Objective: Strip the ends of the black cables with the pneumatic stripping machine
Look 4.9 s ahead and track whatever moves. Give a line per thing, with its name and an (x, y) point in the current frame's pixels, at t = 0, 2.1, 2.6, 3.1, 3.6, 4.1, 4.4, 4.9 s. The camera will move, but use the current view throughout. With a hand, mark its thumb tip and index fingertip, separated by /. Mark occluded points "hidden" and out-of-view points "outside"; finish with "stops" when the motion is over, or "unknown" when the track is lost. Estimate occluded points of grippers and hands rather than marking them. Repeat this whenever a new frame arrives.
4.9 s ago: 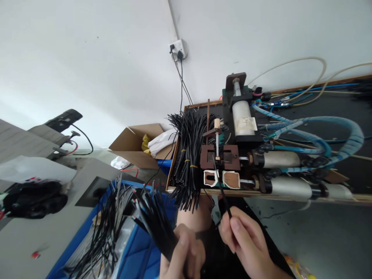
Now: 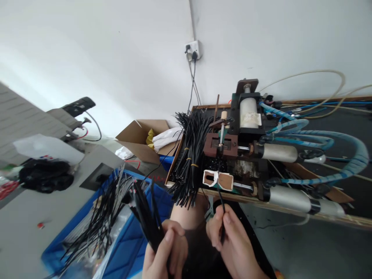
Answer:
bundle of black cables: (149, 221) hidden hidden (180, 252) (136, 274) (169, 230) (158, 221) (170, 198)
single black cable: hidden hidden hidden hidden hidden (190, 227) (213, 217) (204, 217)

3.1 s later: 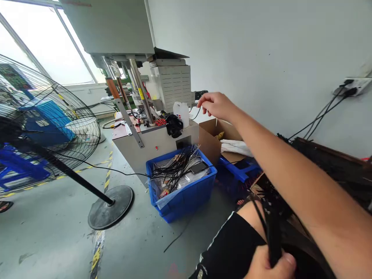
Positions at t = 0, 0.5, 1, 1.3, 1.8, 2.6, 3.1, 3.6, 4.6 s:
bundle of black cables: (273, 232) (260, 213) (286, 210) (282, 198) (295, 192) (308, 186) (310, 186) (311, 186) (311, 190)
single black cable: hidden hidden (322, 225) (345, 238) (329, 230) (353, 228) (356, 227) (350, 223) (350, 221)
left hand: (289, 248)/(279, 253) (273, 229)/(279, 249) (317, 232)/(303, 243) (305, 216)/(308, 235) (328, 216)/(312, 215) (324, 202)/(328, 209) (324, 204)/(333, 212) (327, 203)/(331, 210) (327, 205)/(329, 214)
right hand: (205, 107)/(198, 110) (300, 230)/(286, 224) (326, 228)/(313, 234) (350, 244)/(330, 250) (347, 239)/(326, 248) (358, 233)/(346, 240) (358, 231)/(351, 238) (352, 226)/(340, 231) (350, 223)/(338, 226)

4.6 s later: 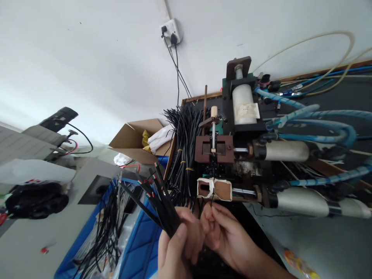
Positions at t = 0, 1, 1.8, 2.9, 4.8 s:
bundle of black cables: (164, 211) (164, 238) (173, 249) (177, 244) (177, 236)
single black cable: (212, 201) (208, 222) (201, 239) hidden hidden
small bunch of black cables: hidden hidden hidden (203, 257) (191, 270)
left hand: (180, 222)/(192, 222) (180, 252)/(194, 262) (199, 268)/(199, 265) (207, 274)/(199, 240) (180, 256)/(197, 234)
right hand: (211, 208)/(207, 222) (204, 234)/(205, 253) (201, 261)/(190, 247) (180, 256)/(199, 261) (183, 264)/(188, 259)

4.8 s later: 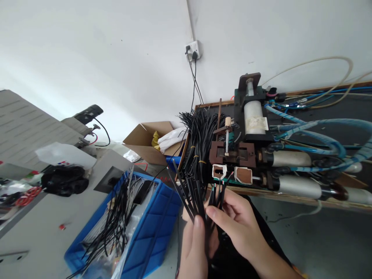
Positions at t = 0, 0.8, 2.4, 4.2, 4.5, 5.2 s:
bundle of black cables: (195, 203) (180, 210) (195, 220) (213, 228) (206, 222) (218, 236)
small bunch of black cables: (216, 201) (259, 218) (266, 272) hidden hidden hidden
left hand: (200, 213)/(210, 207) (192, 215)/(200, 225) (216, 234)/(216, 238) (214, 271)/(228, 276) (215, 270)/(228, 258) unknown
right hand: (208, 206)/(208, 212) (247, 216)/(239, 220) (276, 213)/(295, 246) (190, 235)/(188, 246) (189, 244)/(182, 250) (209, 246)/(201, 258)

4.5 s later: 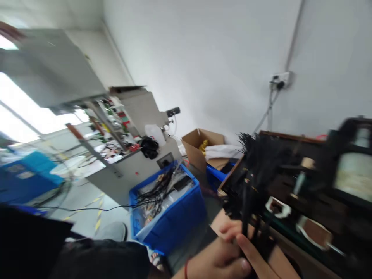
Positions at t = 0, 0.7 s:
bundle of black cables: (256, 232) (267, 251)
right hand: (237, 235)/(227, 236) (258, 248)/(242, 254)

